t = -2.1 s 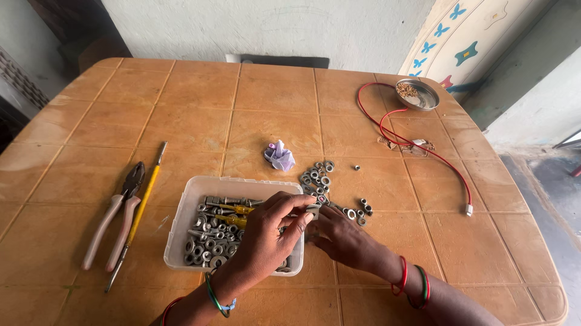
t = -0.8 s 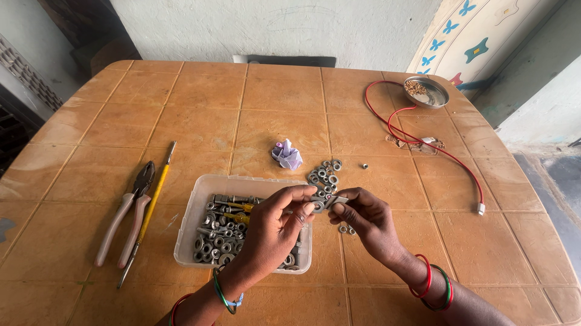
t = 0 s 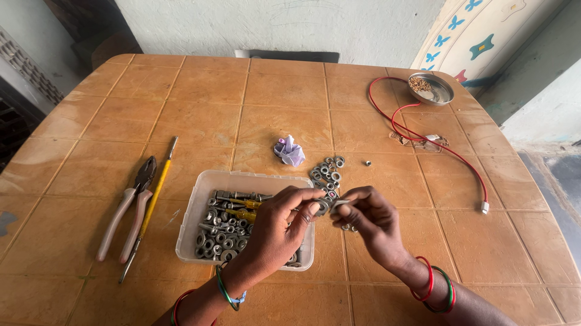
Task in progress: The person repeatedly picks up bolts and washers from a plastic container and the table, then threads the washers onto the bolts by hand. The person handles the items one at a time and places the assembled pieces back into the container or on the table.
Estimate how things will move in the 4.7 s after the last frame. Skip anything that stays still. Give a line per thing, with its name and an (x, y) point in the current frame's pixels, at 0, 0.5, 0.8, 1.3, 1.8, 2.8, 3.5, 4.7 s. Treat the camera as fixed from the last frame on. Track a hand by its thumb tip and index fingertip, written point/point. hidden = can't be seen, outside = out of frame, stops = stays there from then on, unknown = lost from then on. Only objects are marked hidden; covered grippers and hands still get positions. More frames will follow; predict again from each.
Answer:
bolt with stack of metal washers: (321, 206) (325, 207) (326, 209) (332, 215) (334, 223) (333, 222) (313, 199) (320, 206)
left hand: (316, 206)/(323, 194) (318, 207)/(322, 197) (320, 209)/(320, 197) (330, 226)/(338, 199) (336, 237)/(342, 214) (333, 233)/(339, 208) (314, 215)/(312, 187) (320, 219)/(321, 197)
right hand: (347, 209)/(345, 202) (342, 214)/(339, 206) (337, 221)/(336, 209) (345, 221)/(334, 213) (345, 220)/(341, 212) (342, 222)/(334, 213) (358, 196)/(350, 187) (345, 205)/(344, 200)

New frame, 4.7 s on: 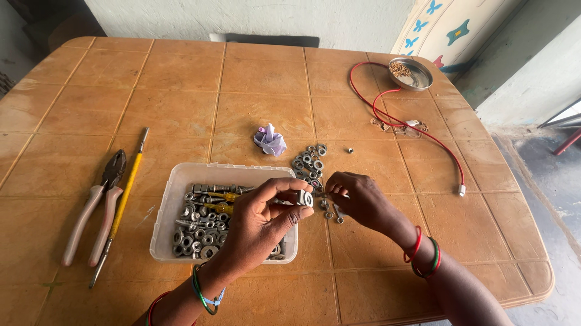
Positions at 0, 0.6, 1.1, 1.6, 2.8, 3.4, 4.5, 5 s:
bolt with stack of metal washers: (305, 198) (314, 208) (313, 211) (314, 214) (317, 204) (316, 200) (316, 198) (312, 195)
left hand: (306, 212)/(307, 189) (315, 219)/(318, 197) (313, 221)/(318, 199) (315, 228)/(317, 208) (309, 212)/(316, 195) (307, 207)/(306, 194) (310, 206)/(307, 194) (304, 202)/(303, 185)
right hand: (330, 195)/(329, 190) (328, 201)/(321, 197) (331, 200)/(317, 198) (326, 213)/(319, 205) (326, 211)/(324, 200) (332, 210)/(328, 197) (336, 202)/(333, 194) (334, 197)/(319, 192)

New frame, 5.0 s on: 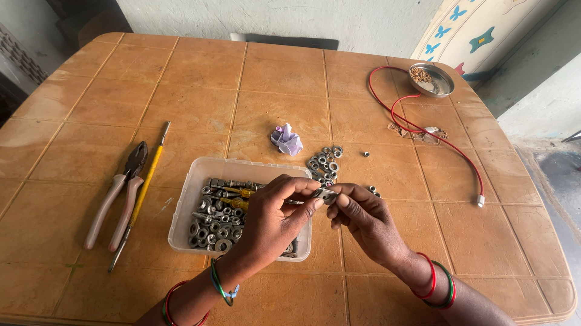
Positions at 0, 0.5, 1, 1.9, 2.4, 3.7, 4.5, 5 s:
bolt with stack of metal washers: (325, 196) (333, 213) (331, 215) (328, 203) (329, 207) (325, 204) stops
left hand: (317, 202)/(317, 186) (332, 230)/(340, 199) (332, 229)/(339, 201) (324, 217)/(334, 182) (328, 225)/(335, 184) (328, 221)/(332, 188) stops
right hand: (346, 199)/(331, 193) (347, 211)/(333, 213) (342, 216)/(329, 212) (338, 214)/(332, 198) (337, 216)/(333, 202) (333, 213)/(328, 208) (352, 217)/(344, 207) (352, 216)/(349, 202)

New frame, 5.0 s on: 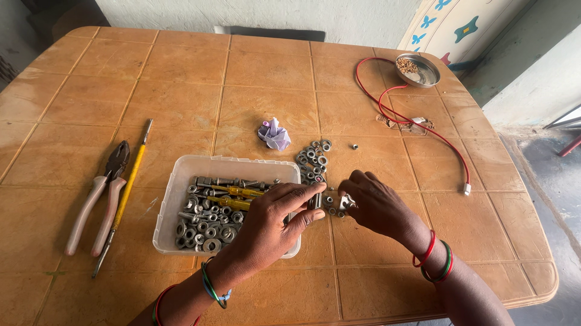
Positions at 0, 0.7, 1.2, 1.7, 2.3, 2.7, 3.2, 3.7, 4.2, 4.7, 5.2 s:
bolt with stack of metal washers: (316, 201) (314, 194) (322, 207) (323, 215) (324, 217) (324, 214) (331, 217) (328, 216) (331, 213) (315, 191) (312, 191)
shiny metal washer: (346, 201) (343, 195) (327, 203) hidden hidden hidden hidden hidden hidden hidden hidden
left hand: (321, 217)/(323, 185) (315, 210)/(325, 183) (323, 222)/(330, 192) (324, 229)/(327, 178) (322, 231)/(330, 188) (324, 228)/(329, 184) (318, 217)/(326, 184) (320, 217)/(323, 186) (323, 221)/(326, 182) (313, 208)/(298, 170) (311, 208)/(299, 172)
right hand: (346, 210)/(343, 195) (351, 201)/(350, 196) (334, 216)/(333, 208) (333, 218)/(320, 200) (337, 216)/(322, 201) (318, 230)/(323, 194) (321, 230)/(329, 196) (320, 231)/(325, 194) (324, 226)/(327, 193) (340, 191)/(339, 164) (336, 194)/(332, 189)

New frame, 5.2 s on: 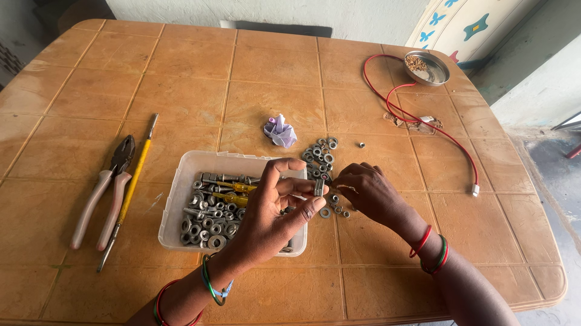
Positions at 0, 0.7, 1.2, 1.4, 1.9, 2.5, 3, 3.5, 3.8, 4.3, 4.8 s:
right hand: (340, 192)/(337, 186) (347, 180)/(342, 176) (348, 181)/(351, 181) (343, 191)/(339, 187) (337, 197)/(336, 194) (362, 155)/(358, 153) (337, 186)/(327, 181) (338, 183)/(333, 180) (364, 152)/(357, 148) (331, 190)/(329, 185) (369, 158)/(360, 159)

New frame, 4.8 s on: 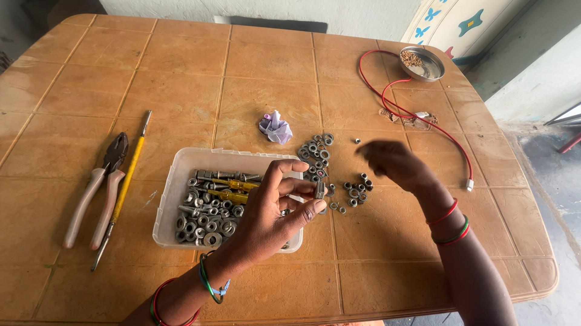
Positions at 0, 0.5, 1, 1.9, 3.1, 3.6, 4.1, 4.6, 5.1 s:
bolt with stack of metal washers: (320, 190) (320, 191) (321, 190) (322, 190) (320, 191) (311, 190) (213, 144) (223, 147) (232, 153)
left hand: (318, 207)/(307, 170) (321, 207)/(309, 170) (320, 207)/(307, 170) (320, 207)/(308, 171) (319, 208)/(307, 171) (311, 207)/(298, 166) (218, 158)/(214, 131) (228, 160)/(226, 136) (235, 165)/(232, 142)
right hand: (365, 154)/(356, 155) (356, 179)/(358, 178) (377, 146)/(370, 153) (372, 192)/(374, 186) (359, 200)/(358, 196) (342, 176)/(337, 175) (338, 190)/(334, 191) (260, 215)/(259, 215) (258, 226)/(258, 225)

